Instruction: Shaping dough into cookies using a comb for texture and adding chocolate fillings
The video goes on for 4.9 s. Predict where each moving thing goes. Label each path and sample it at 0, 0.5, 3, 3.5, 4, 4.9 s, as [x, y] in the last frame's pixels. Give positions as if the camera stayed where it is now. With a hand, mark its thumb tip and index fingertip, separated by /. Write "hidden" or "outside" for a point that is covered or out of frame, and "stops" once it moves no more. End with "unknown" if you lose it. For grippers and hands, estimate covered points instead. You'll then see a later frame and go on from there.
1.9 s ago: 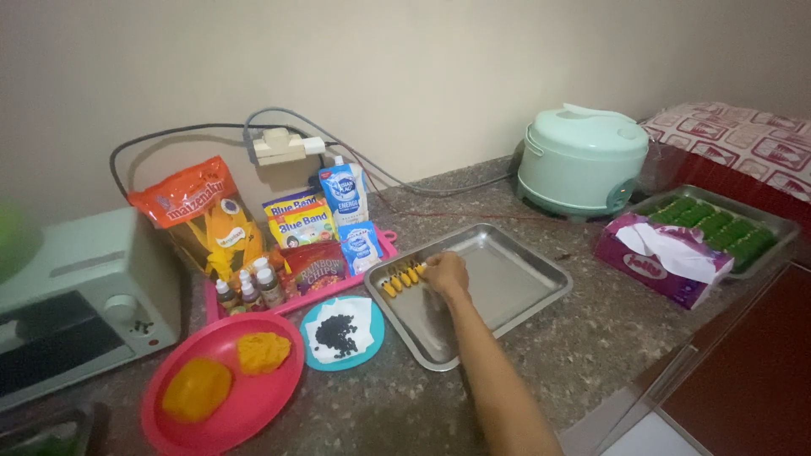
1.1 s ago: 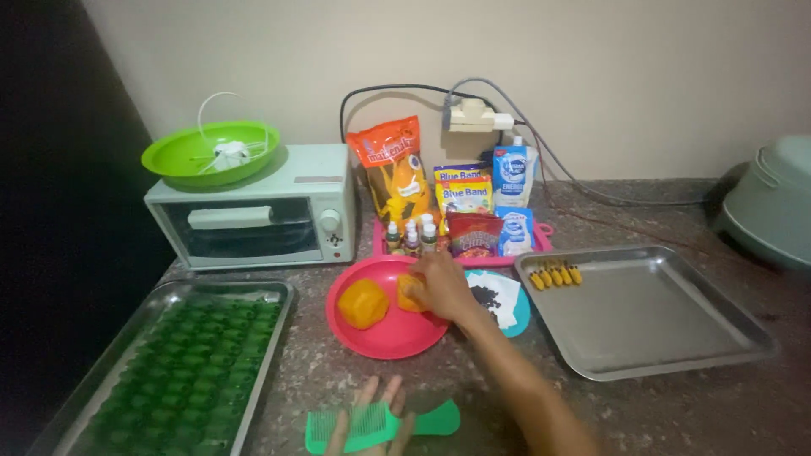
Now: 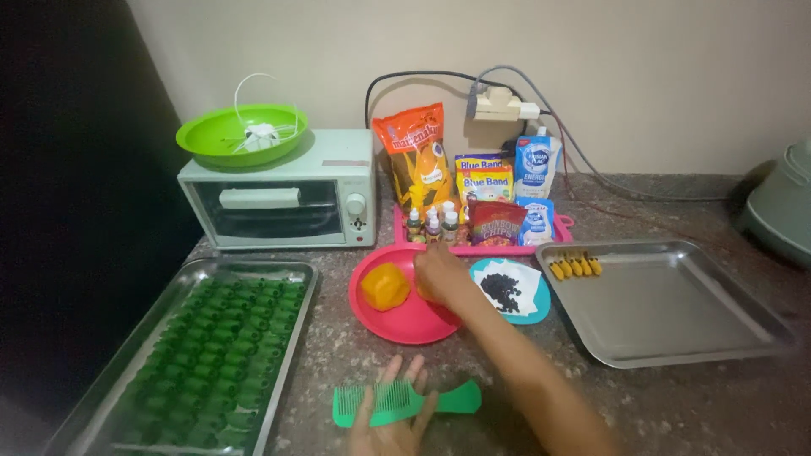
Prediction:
green plastic comb: [405, 402] [410, 404] [416, 393] [433, 396] [370, 398] [371, 433]
small yellow ridged dough cookie: hidden [444, 261] hidden hidden [392, 443] [404, 448]
left hand: [367, 386]/[397, 359] [371, 384]/[402, 360] [407, 406]/[384, 365] [448, 400]/[440, 357] [327, 394]/[376, 354] outside/[351, 349]
right hand: [426, 271]/[426, 266] [443, 265]/[438, 265] [366, 402]/[347, 346] [340, 443]/[306, 365] [359, 351]/[346, 307] [401, 341]/[418, 293]

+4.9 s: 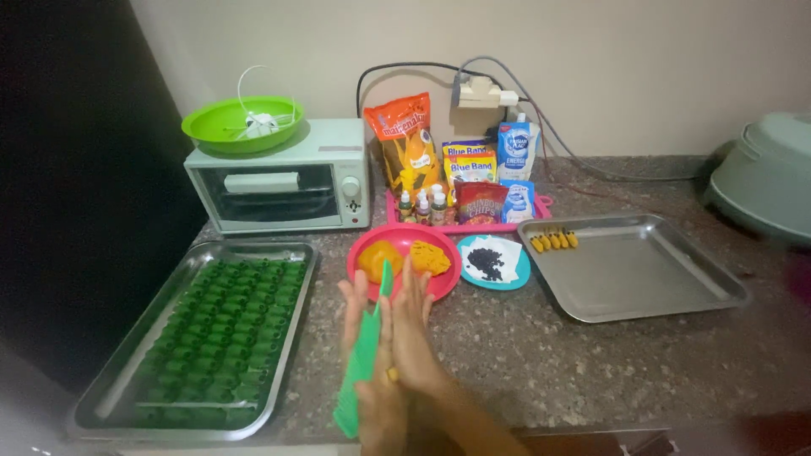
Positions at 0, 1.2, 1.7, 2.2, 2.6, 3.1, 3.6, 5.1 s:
green plastic comb: [365, 348] [372, 353] [397, 363] [385, 360] [378, 352] [408, 364] [398, 353] [401, 351]
small yellow ridged dough cookie: [393, 374] [373, 360] [375, 353] [378, 346] [382, 356] [392, 349] [401, 343] [393, 342]
left hand: [346, 377]/[347, 291] [342, 347]/[373, 310] [374, 350]/[408, 322] [370, 342]/[400, 313] [363, 337]/[389, 308] [389, 345]/[418, 322] [380, 334]/[402, 312] [369, 333]/[399, 311]
right hand: [390, 293]/[404, 258] [377, 358]/[371, 357] [376, 309]/[374, 301] [389, 335]/[383, 313] [378, 365]/[378, 351] [382, 302]/[382, 293] [414, 353]/[411, 329] [462, 301]/[449, 299]

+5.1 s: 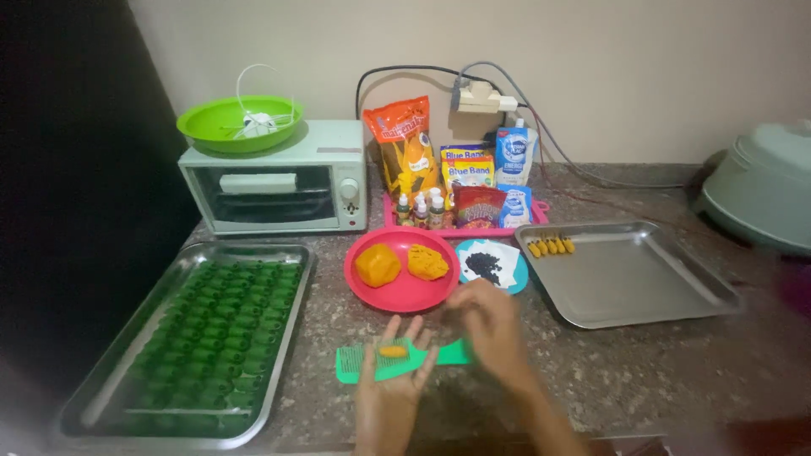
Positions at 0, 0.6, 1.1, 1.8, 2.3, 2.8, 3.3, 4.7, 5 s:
right hand: [465, 310]/[452, 308] [507, 280]/[504, 284] [511, 280]/[513, 282] [409, 343]/[414, 345] [407, 358]/[409, 348] [465, 288]/[460, 287] [514, 272]/[516, 273] [420, 359]/[417, 360] [415, 357]/[413, 358]

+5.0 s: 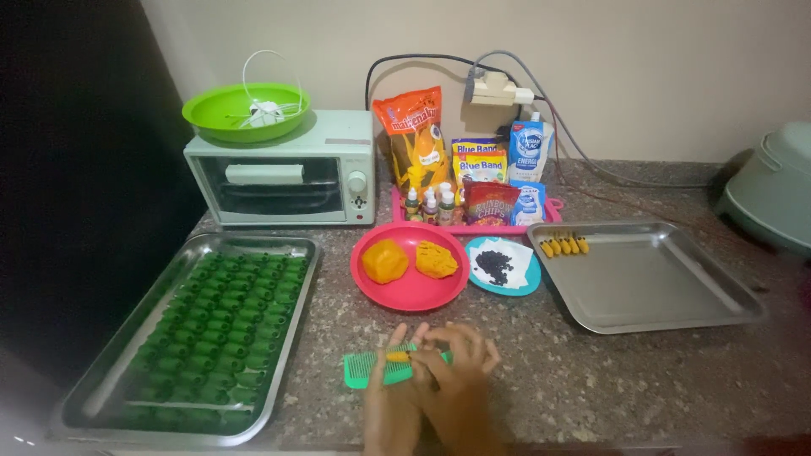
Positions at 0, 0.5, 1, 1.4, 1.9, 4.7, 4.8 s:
green plastic comb: [398, 369] [395, 368] [397, 366] [394, 365] [431, 394] [406, 368] [416, 378]
small yellow ridged dough cookie: [398, 357] [398, 357] [397, 356] [407, 362] [419, 369] hidden hidden
left hand: [376, 347]/[402, 325] [377, 349]/[399, 323] [378, 349]/[402, 322] [366, 350]/[398, 330] [378, 334]/[432, 329] [382, 345]/[427, 337] [382, 347]/[425, 341]
right hand: [416, 358]/[414, 359] [408, 364]/[412, 351] [411, 364]/[413, 342] [388, 354]/[379, 355] [419, 355]/[403, 365] [606, 211]/[597, 220] [585, 221]/[578, 219]

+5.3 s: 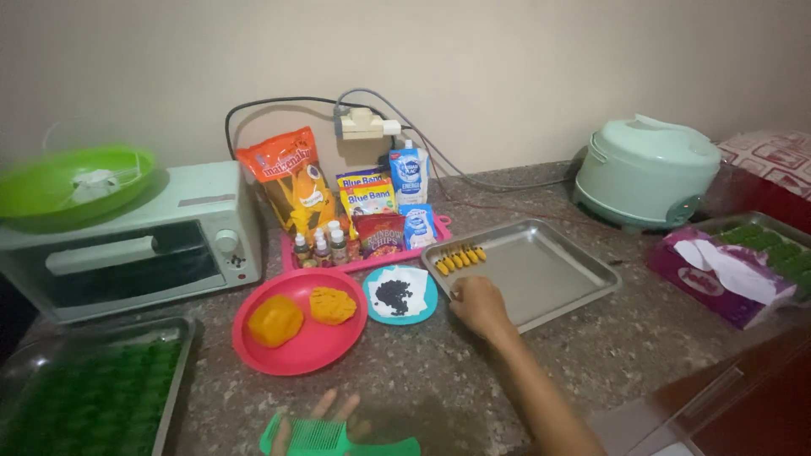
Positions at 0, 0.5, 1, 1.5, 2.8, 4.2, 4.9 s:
green plastic comb: [336, 442] [337, 445] [335, 447] [331, 450] [320, 436] [296, 434] [304, 432]
metal baking tray with yellow cookies: [521, 274] [522, 280] [532, 305] [526, 311] stops
small pinch of yellow dough: hidden hidden hidden hidden hidden [300, 418] outside
left hand: [286, 417]/[334, 395] [287, 417]/[335, 396] [281, 413]/[332, 396] [277, 412]/[330, 399] [267, 410]/[313, 391] [264, 416]/[300, 392] [248, 426]/[288, 392]
right hand: [460, 306]/[459, 306] [526, 330]/[524, 332] [588, 371]/[578, 376] [604, 378]/[584, 386] [344, 320]/[347, 296] [304, 431]/[282, 427] outside

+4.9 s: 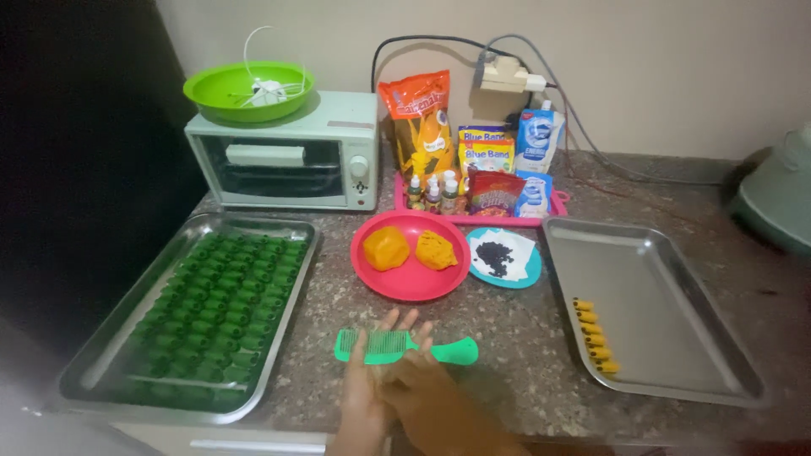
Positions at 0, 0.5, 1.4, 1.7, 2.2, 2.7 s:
small pinch of yellow dough: [394, 366] [383, 386] stops
right hand: [386, 392]/[393, 399] [444, 251]/[453, 236] [457, 243]/[459, 252] [457, 256]/[457, 258] [449, 258]/[448, 266] [406, 393]/[387, 381]

